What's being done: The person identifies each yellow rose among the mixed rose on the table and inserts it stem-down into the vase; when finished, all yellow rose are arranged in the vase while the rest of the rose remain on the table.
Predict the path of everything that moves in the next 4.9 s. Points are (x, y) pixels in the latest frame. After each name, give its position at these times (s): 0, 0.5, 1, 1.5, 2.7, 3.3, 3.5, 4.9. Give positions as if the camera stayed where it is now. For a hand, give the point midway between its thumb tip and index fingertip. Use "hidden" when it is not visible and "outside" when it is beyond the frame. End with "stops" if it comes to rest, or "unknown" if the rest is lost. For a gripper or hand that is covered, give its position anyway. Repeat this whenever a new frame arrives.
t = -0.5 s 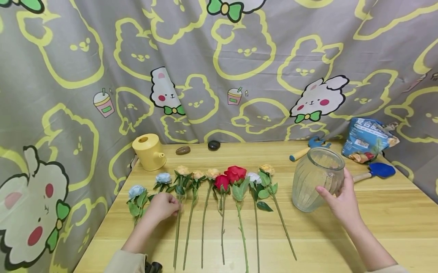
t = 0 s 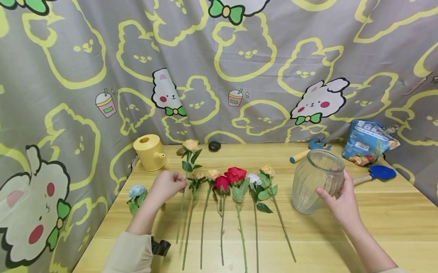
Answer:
yellow rose: (188, 165) (246, 125) (306, 74) (315, 80) (344, 147) (339, 148) (336, 155) (336, 155)
left hand: (187, 185) (243, 145) (309, 101) (319, 108) (336, 156) (333, 150) (324, 148) (190, 213)

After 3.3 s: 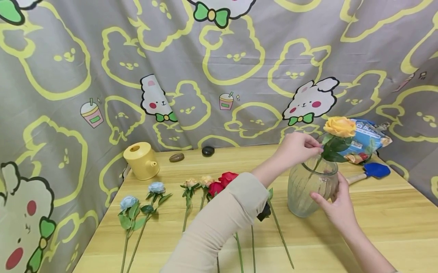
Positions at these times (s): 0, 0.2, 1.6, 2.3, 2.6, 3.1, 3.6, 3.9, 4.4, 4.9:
yellow rose: (189, 199) (189, 199) (189, 199) (179, 198) (182, 178) (219, 136) (267, 86) (283, 75) (299, 114) (307, 121)
left hand: (324, 151) (315, 150) (183, 221) (183, 213) (188, 194) (227, 156) (277, 111) (296, 99) (306, 138) (311, 149)

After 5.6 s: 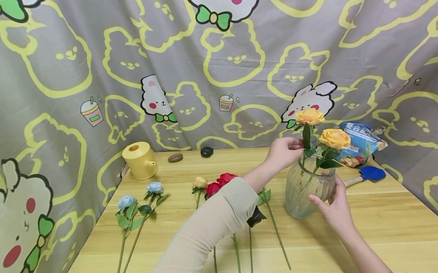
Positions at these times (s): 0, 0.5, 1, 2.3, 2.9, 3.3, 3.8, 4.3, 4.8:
yellow rose: (308, 138) (315, 150) stops
yellow rose: (198, 197) (198, 197) (198, 197) (198, 197) (198, 197) (197, 204) (189, 198) (217, 135) (255, 78)
left hand: (308, 147) (311, 148) (286, 150) (192, 219) (198, 219) (196, 219) (186, 209) (216, 153) (272, 96)

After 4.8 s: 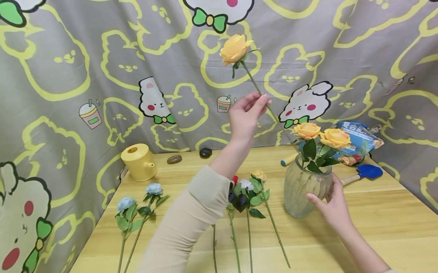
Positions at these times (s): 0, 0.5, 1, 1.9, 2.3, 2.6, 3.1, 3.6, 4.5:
yellow rose: (250, 78) (276, 97) (289, 127) (290, 141) (297, 148) stops
yellow rose: (264, 197) (264, 197) (264, 197) (264, 197) (264, 197) (264, 197) (264, 197) (264, 197) (254, 166)
left hand: (268, 96) (288, 117) (298, 144) (300, 143) (302, 144) (300, 148) (260, 174) (271, 214) (261, 186)

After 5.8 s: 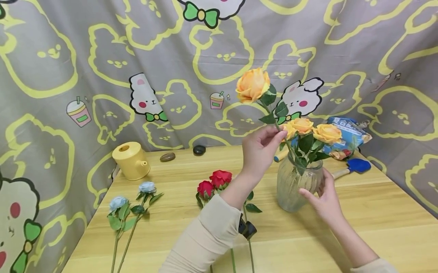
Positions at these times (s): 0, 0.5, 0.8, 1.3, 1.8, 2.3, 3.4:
yellow rose: (270, 113) (287, 121) (281, 130) (283, 138) (283, 140) (293, 149) (299, 154)
left hand: (288, 134) (297, 142) (295, 145) (296, 153) (289, 146) (299, 155) (302, 155)

